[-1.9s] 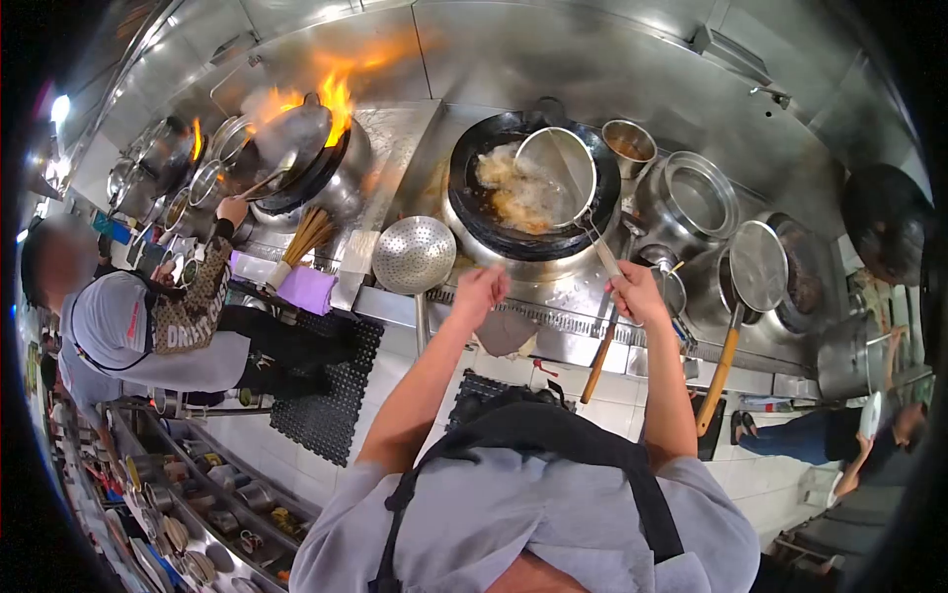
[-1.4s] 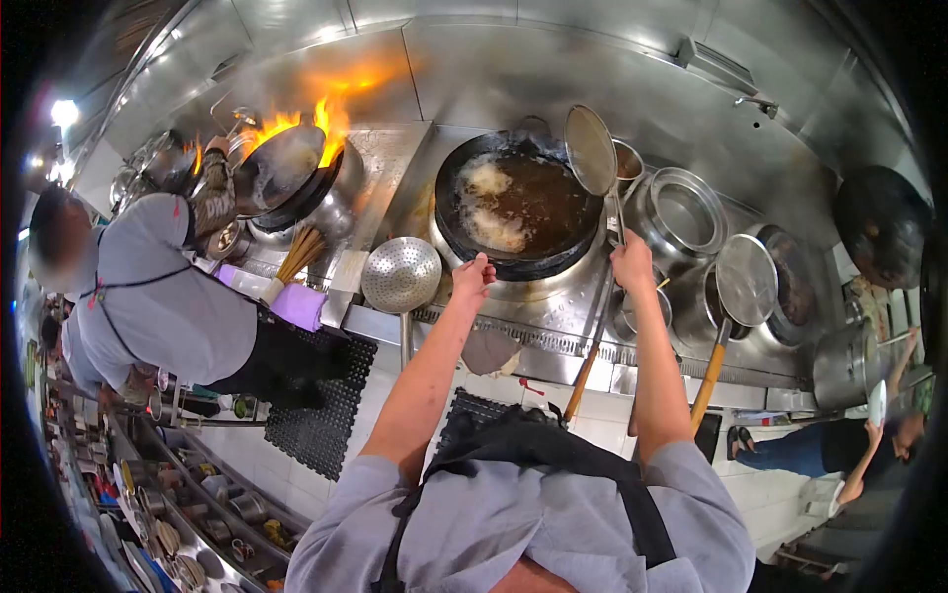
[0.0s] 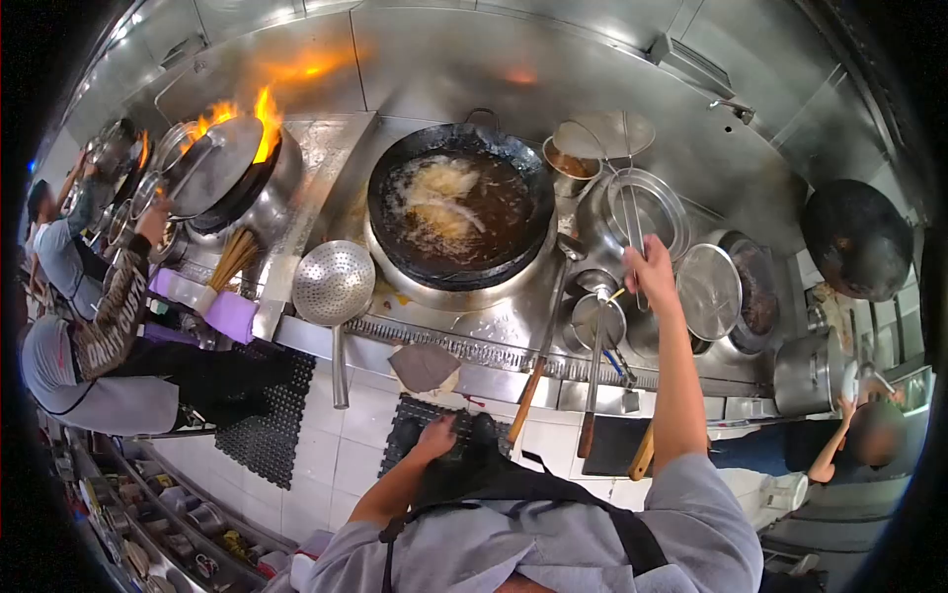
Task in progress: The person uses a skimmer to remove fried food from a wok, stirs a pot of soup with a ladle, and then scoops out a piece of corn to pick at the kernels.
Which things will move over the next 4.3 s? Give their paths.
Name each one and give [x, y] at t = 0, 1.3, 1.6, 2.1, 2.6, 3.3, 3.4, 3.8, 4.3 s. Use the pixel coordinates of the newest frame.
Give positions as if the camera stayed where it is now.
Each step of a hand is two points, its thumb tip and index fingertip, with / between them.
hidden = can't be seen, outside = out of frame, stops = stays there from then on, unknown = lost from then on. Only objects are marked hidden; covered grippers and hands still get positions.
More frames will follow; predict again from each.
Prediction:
wire-handled mesh skimmer: [619, 156] [730, 264] [734, 294] [731, 300] [733, 305] [659, 232] [632, 221] [553, 198] [662, 244]
long wok spatula with wooden handle: [545, 341] [555, 338] [560, 314] stops
left hand: [455, 434]/[454, 419] [531, 441]/[532, 434] [547, 415]/[540, 413] [580, 336]/[580, 324] [599, 365]/[602, 357] [348, 497]/[344, 495] [346, 495]/[343, 494] [359, 450]/[358, 447] [333, 377]/[344, 382]
right hand: [628, 251]/[631, 249] [689, 407]/[689, 389] [707, 400]/[701, 401] [706, 406]/[700, 407] [707, 414]/[701, 413] [641, 379]/[639, 387] [618, 375]/[615, 382] [555, 363]/[551, 371] [629, 377]/[624, 386]

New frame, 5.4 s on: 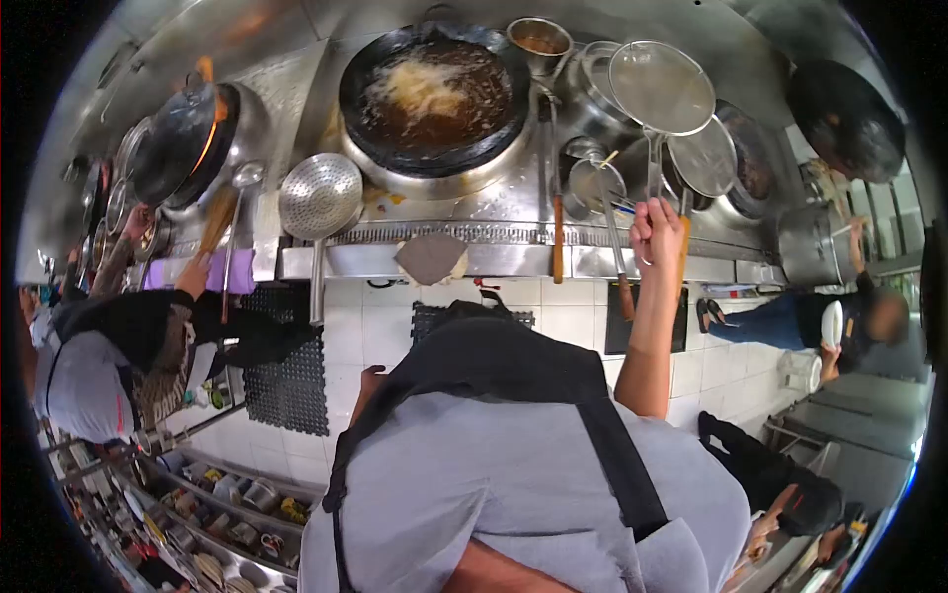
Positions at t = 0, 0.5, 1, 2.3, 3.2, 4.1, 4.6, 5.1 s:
wire-handled mesh skimmer: [661, 93] [700, 152] stops
left hand: [389, 377]/[384, 371] [396, 360]/[396, 355] [409, 332]/[411, 329] [723, 306]/[714, 286] [753, 298]/[753, 302] [636, 414]/[630, 412] [590, 446]/[587, 444] [588, 454]/[585, 451]
right hand: [653, 199]/[651, 199] [678, 209]/[664, 209] [554, 360]/[559, 354] [698, 416]/[693, 416] [749, 300]/[744, 303] [733, 337]/[731, 329] [694, 390]/[697, 394] [630, 388]/[617, 377]

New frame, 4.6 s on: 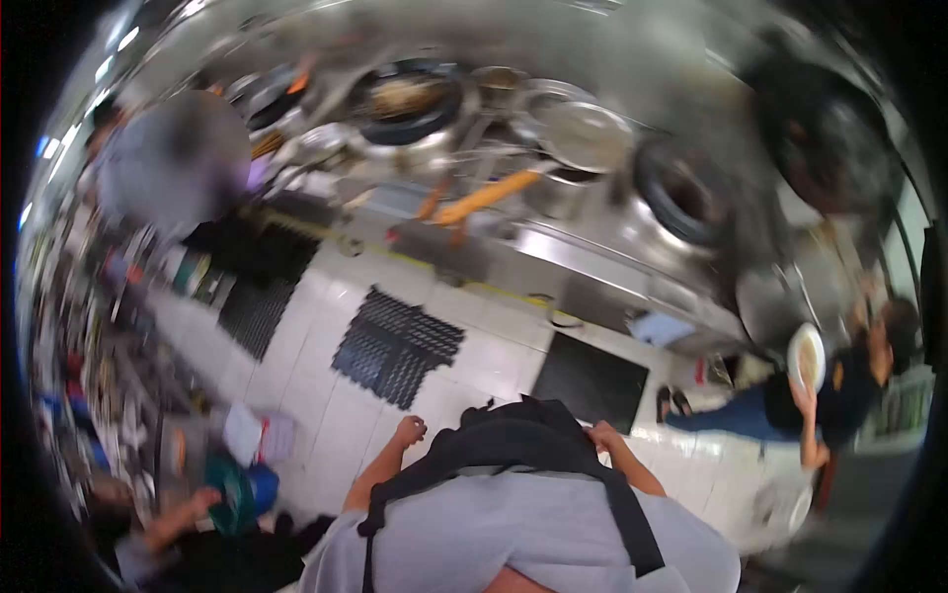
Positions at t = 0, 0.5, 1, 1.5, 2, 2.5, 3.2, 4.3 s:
wire-handled mesh skimmer: [582, 138] [582, 138] [582, 138] [582, 138] [582, 138] [582, 138] [551, 87] [395, 87]
small steel meat bowl: hidden hidden hidden [122, 410] [127, 409] [142, 392] [311, 188] [343, 178]
left hand: [424, 427]/[425, 426] [430, 451]/[431, 448] [364, 414]/[371, 418] [240, 403]/[241, 402] [136, 410]/[142, 410] [161, 382]/[165, 381] [303, 212]/[309, 212] [287, 307]/[289, 310]
right hand: [579, 426]/[588, 440] [465, 353]/[460, 341] [376, 317]/[374, 313] [409, 298]/[411, 295] [361, 341]/[365, 344] [381, 262]/[385, 270] [458, 139]/[460, 137] [386, 113]/[388, 113]

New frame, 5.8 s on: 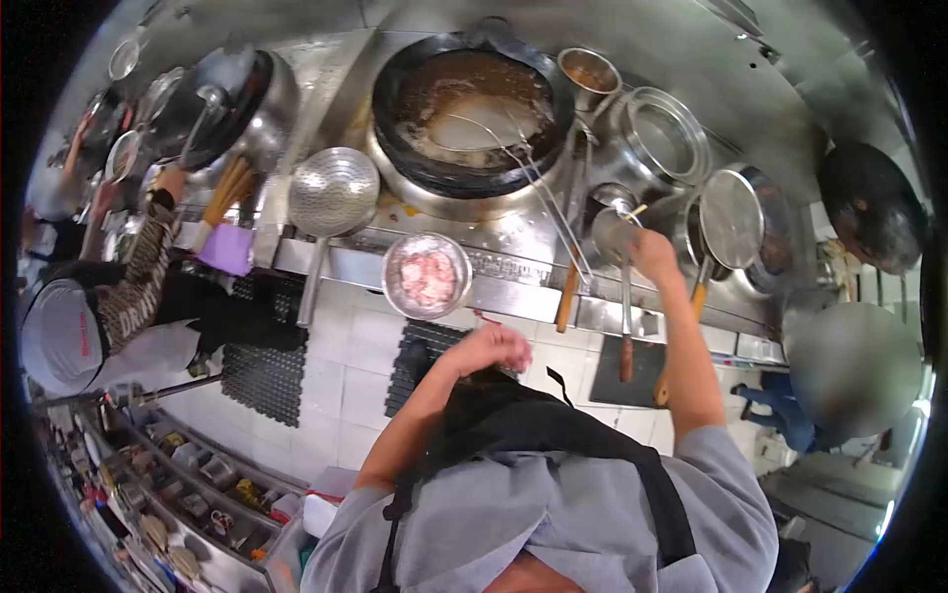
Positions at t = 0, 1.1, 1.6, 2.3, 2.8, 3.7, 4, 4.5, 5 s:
small steel meat bowl: [427, 276] [426, 275] [412, 259] [383, 221] [353, 214] [374, 171] [384, 164] [373, 162] [372, 170]
blue-handled metal tongs: hidden [667, 296] [447, 294] [468, 111] [460, 108] [479, 106] [520, 85] [437, 181] [474, 112]
left hand: [520, 347]/[525, 352] [393, 293]/[393, 294] [386, 287]/[388, 290] [361, 260]/[369, 255] [339, 255]/[345, 247] [351, 209]/[360, 205] [361, 203]/[368, 199] [344, 203]/[351, 205] [349, 205]/[355, 202]
right hand: [628, 245]/[631, 235] [685, 337]/[697, 316] [501, 329]/[495, 303] [562, 157]/[551, 128] [531, 135]/[524, 106] [566, 155]/[560, 127] [562, 106]/[565, 91] [506, 201]/[492, 170] [519, 133]/[520, 113]

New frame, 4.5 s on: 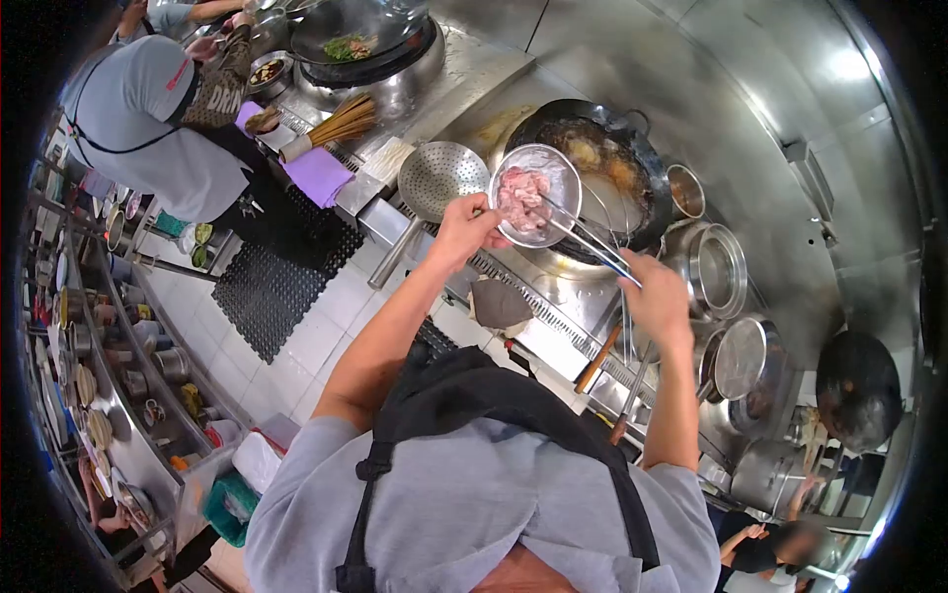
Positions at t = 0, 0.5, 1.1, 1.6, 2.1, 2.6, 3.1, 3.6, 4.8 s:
small steel meat bowl: [535, 194] [525, 197] [523, 188] [513, 192] [510, 193] [519, 189] [522, 194] [542, 186] [538, 177]
blue-handled metal tongs: [592, 245] [616, 197] [576, 247] [640, 180] [617, 174] [622, 208] [645, 168] [631, 217] [626, 172]
left hand: [499, 213]/[502, 217] [496, 214]/[499, 214] [492, 208]/[493, 211] [486, 210]/[488, 209] [484, 212]/[487, 212] [493, 208]/[495, 211] [493, 212]/[495, 216] [512, 205]/[510, 211] [508, 195]/[509, 197]
right hand: [630, 284]/[628, 256] [638, 230]/[643, 214] [621, 281]/[615, 254] [673, 239]/[677, 216] [640, 215]/[645, 198] [657, 255]/[657, 234] [661, 211]/[670, 198] [660, 264]/[660, 241] [648, 199]/[654, 184]

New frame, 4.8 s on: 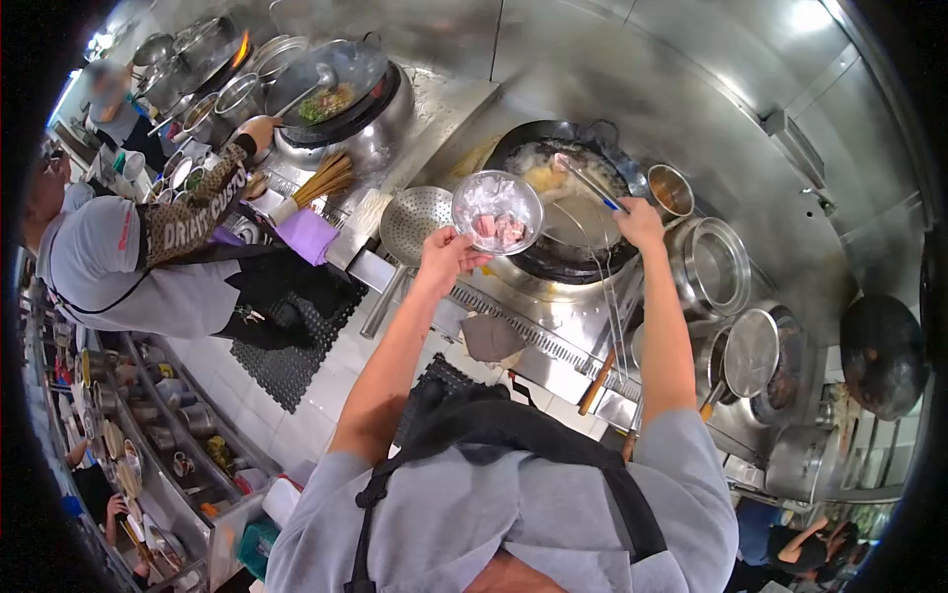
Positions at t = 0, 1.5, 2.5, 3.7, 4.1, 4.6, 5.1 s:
small steel meat bowl: [496, 212] [507, 210] [463, 230] [390, 419] [303, 430] [186, 488] [160, 505]
blue-handled metal tongs: [592, 187] [654, 216] [566, 190] hidden hidden hidden hidden
left hand: [469, 235]/[472, 236] [482, 234]/[484, 238] [434, 256]/[436, 259] [347, 466]/[350, 469] [281, 493]/[284, 491] [194, 533]/[194, 531] [288, 510]/[291, 510]
right hand: [619, 211]/[623, 194] [671, 248]/[678, 237] [590, 220]/[597, 206] [629, 372]/[636, 364] [447, 445]/[449, 445] [402, 447]/[407, 443] [418, 464]/[428, 460]

